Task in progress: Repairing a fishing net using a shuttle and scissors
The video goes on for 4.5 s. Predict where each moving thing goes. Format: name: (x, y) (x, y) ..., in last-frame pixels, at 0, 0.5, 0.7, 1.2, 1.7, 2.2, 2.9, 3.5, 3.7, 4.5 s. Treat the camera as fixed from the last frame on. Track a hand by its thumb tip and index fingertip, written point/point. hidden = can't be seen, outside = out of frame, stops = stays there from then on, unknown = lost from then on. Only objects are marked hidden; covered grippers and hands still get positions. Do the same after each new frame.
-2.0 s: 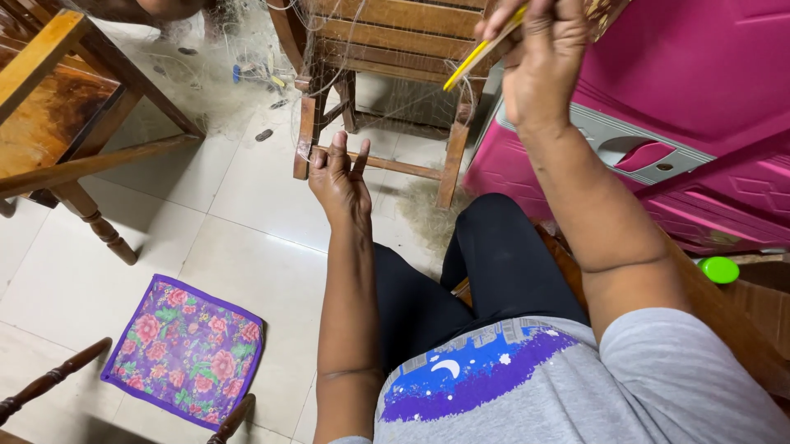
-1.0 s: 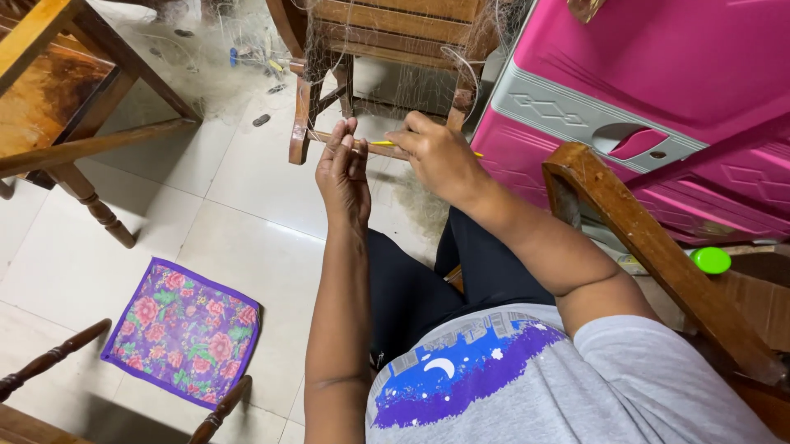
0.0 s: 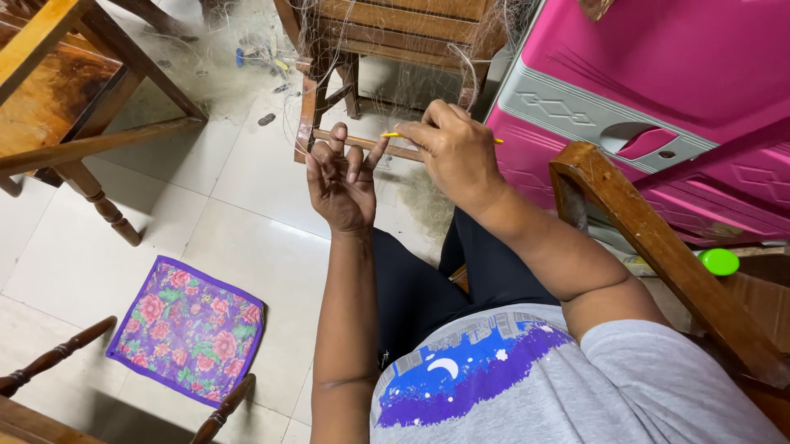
yellow netting shuttle: (442, 137) (428, 129) (436, 132) (443, 144) (409, 144) (359, 181) (350, 261) (371, 263) (374, 246) (400, 106)
left hand: (307, 157)/(330, 172) (310, 163)/(333, 173) (308, 165)/(330, 174) (320, 170)/(336, 175) (321, 174)/(333, 171) (343, 176)/(339, 174) (364, 152)/(334, 168) (377, 148)/(339, 166) (365, 143)/(340, 168) (349, 135)/(335, 165)
right hand: (404, 138)/(405, 139) (392, 135)/(394, 134) (398, 136)/(398, 133) (411, 139)/(411, 141) (392, 139)/(392, 135) (344, 203)/(359, 195) (340, 300)/(333, 297) (357, 292)/(350, 304) (359, 280)/(350, 291) (368, 116)/(366, 116)

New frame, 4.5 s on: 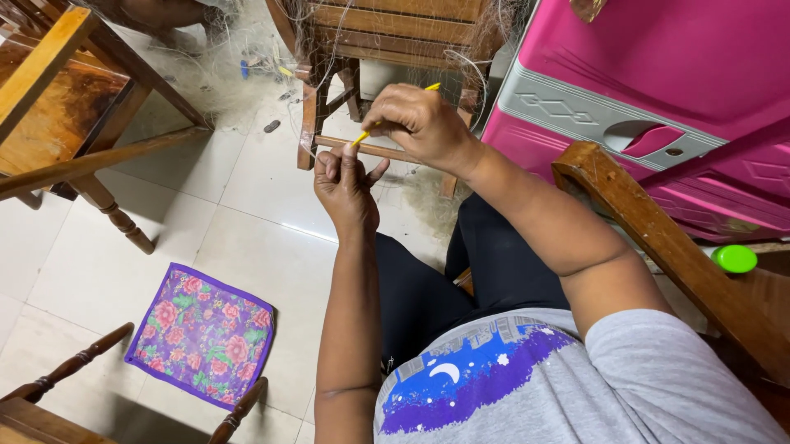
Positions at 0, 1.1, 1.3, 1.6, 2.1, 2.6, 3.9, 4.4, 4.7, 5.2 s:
yellow netting shuttle: (396, 115) (434, 134) (431, 131) (443, 177) (455, 201) (455, 190) (455, 212) (454, 204) (450, 205) (447, 224)
left hand: (347, 144)/(334, 174) (360, 141)/(346, 173) (342, 148)/(344, 172) (332, 157)/(344, 174) (339, 160)/(344, 176) (357, 166)/(347, 184) (341, 172)/(351, 125) (328, 168)/(375, 139) (350, 174)/(380, 143) (353, 181)/(389, 155)
right hand: (364, 126)/(361, 126) (392, 135)/(383, 138) (391, 135)/(384, 133) (391, 186)/(385, 183) (409, 208)/(400, 207) (408, 187)/(400, 188) (405, 214)/(397, 209) (406, 205)/(397, 202) (403, 206)/(395, 203) (399, 229)/(395, 226)

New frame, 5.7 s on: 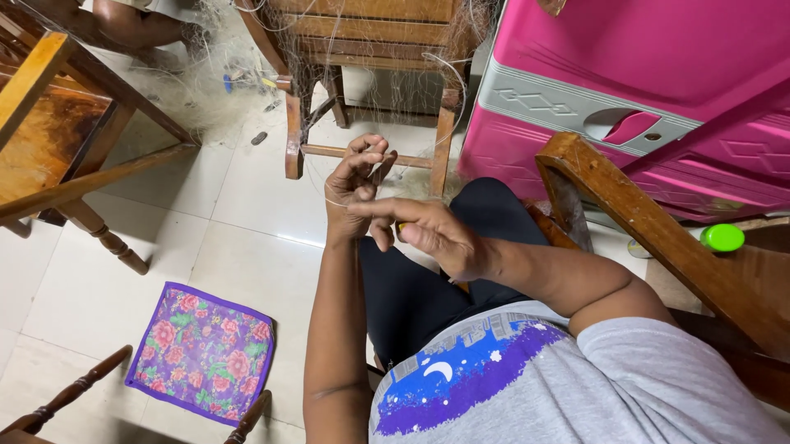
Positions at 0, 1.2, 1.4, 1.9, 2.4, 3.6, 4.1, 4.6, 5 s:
yellow netting shuttle: (410, 229) (402, 177) (396, 182) (389, 178) (383, 153) (491, 130) (398, 178) (413, 95) (417, 89)
left hand: (366, 190)/(380, 157) (345, 190)/(371, 158) (353, 189)/(377, 156) (359, 187)/(384, 157) (377, 185)/(384, 148) (343, 177)/(372, 160) (337, 168)/(361, 170) (336, 157)/(350, 164) (337, 155)/(352, 161)
right hand: (405, 229)/(352, 212) (395, 180)/(395, 164) (389, 184)/(405, 173) (384, 180)/(406, 174) (372, 154)/(371, 146) (435, 141)/(446, 148) (370, 208)/(355, 177) (366, 123)/(365, 111) (371, 119)/(373, 106)

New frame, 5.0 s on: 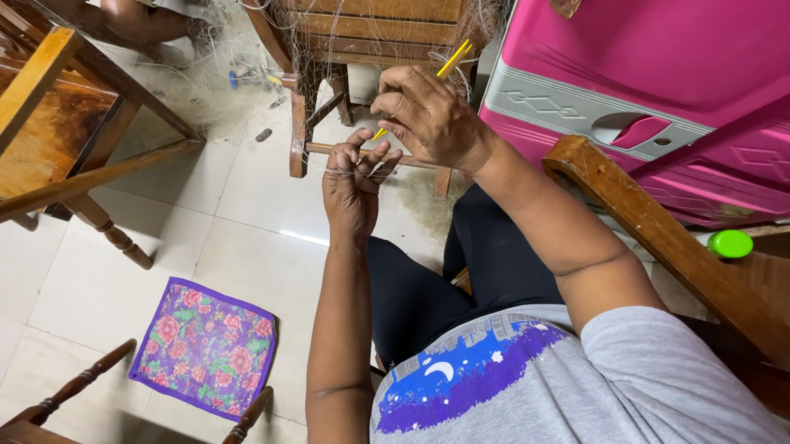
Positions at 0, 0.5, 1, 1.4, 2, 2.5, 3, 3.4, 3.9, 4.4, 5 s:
yellow netting shuttle: (422, 89) (388, 127) (378, 258) (442, 181) (465, 173) (432, 207) (445, 197) (449, 195) (436, 212) (453, 197) (406, 224)
left hand: (341, 154)/(355, 160) (346, 150)/(363, 132) (351, 157)/(368, 153) (340, 158)/(365, 147) (322, 152)/(347, 169) (327, 161)/(349, 140) (385, 158)/(378, 156) (387, 153)/(382, 154) (375, 162)/(382, 149) (361, 156)/(363, 159) (370, 166)/(346, 133)
right hand: (376, 119)/(377, 106) (359, 161)/(345, 149) (379, 294)/(352, 295) (424, 178)/(421, 159) (435, 172)/(431, 164) (414, 207)/(398, 190) (425, 198)/(416, 189) (419, 193)/(413, 188) (417, 213)/(407, 209) (429, 196)/(422, 191) (397, 230)/(377, 202)

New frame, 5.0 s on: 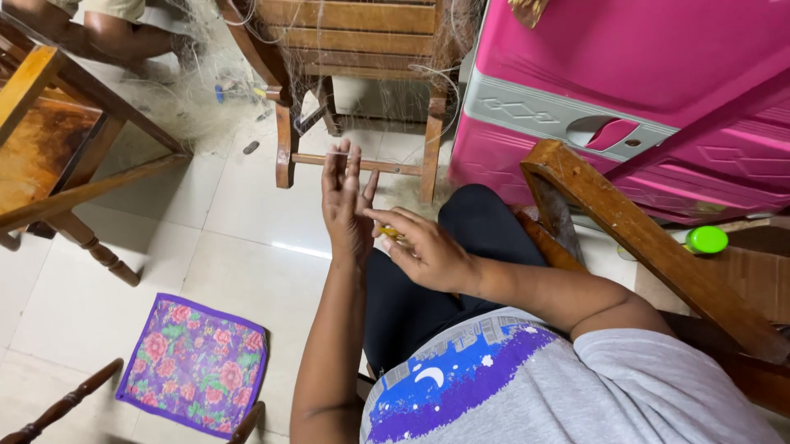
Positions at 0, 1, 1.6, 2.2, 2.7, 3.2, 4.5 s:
yellow netting shuttle: (393, 233) (320, 235) (291, 240) (289, 244) (297, 254) (309, 272) (314, 273)
metal scissors with dark handles: hidden hidden hidden hidden (562, 282) (395, 187) (356, 159)
clear nylon fishing net: (364, 81) (361, 65) stops
left hand: (356, 178)/(331, 145) (279, 215)/(302, 221) (242, 226)/(267, 228) (237, 234)/(264, 234) (255, 244)/(288, 246) (281, 262)/(315, 264) (293, 268)/(329, 270)
right hand: (384, 240)/(363, 213) (579, 264)/(569, 251) (604, 314)/(601, 293) (615, 336)/(611, 326) (561, 292)/(565, 297) (413, 200)/(421, 209) (368, 173)/(386, 177)

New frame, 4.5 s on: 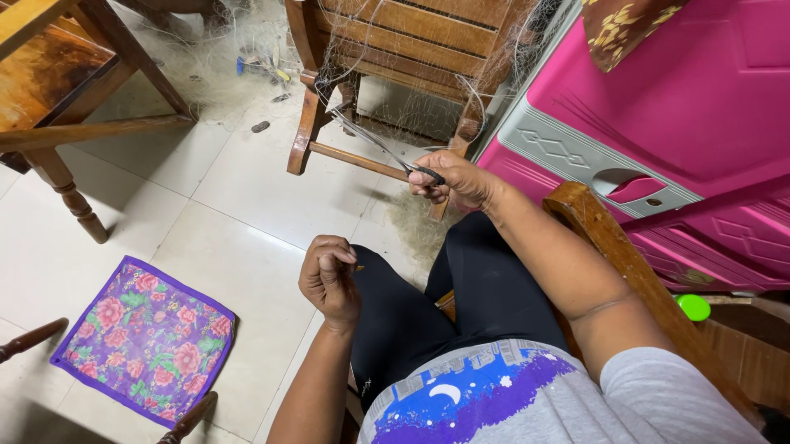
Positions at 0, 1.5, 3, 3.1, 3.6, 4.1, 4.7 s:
yellow netting shuttle: (341, 264) (324, 265) (496, 284) (515, 280) (548, 280) (487, 237) (477, 206)
metal scissors with dark handles: (397, 160) (569, 288) hidden hidden hidden hidden hidden
left hand: (322, 255)/(354, 264) (278, 248)/(307, 256) (478, 249)/(491, 255) (471, 244)/(484, 249) (411, 127)/(373, 123) (336, 134)/(359, 115) (283, 143)/(298, 118)
right hand: (407, 176)/(421, 184) (554, 311)/(565, 308) (492, 288)/(487, 292) (514, 289)/(508, 294) (538, 282)/(528, 283) (487, 214)/(456, 199) (493, 190)/(479, 185)

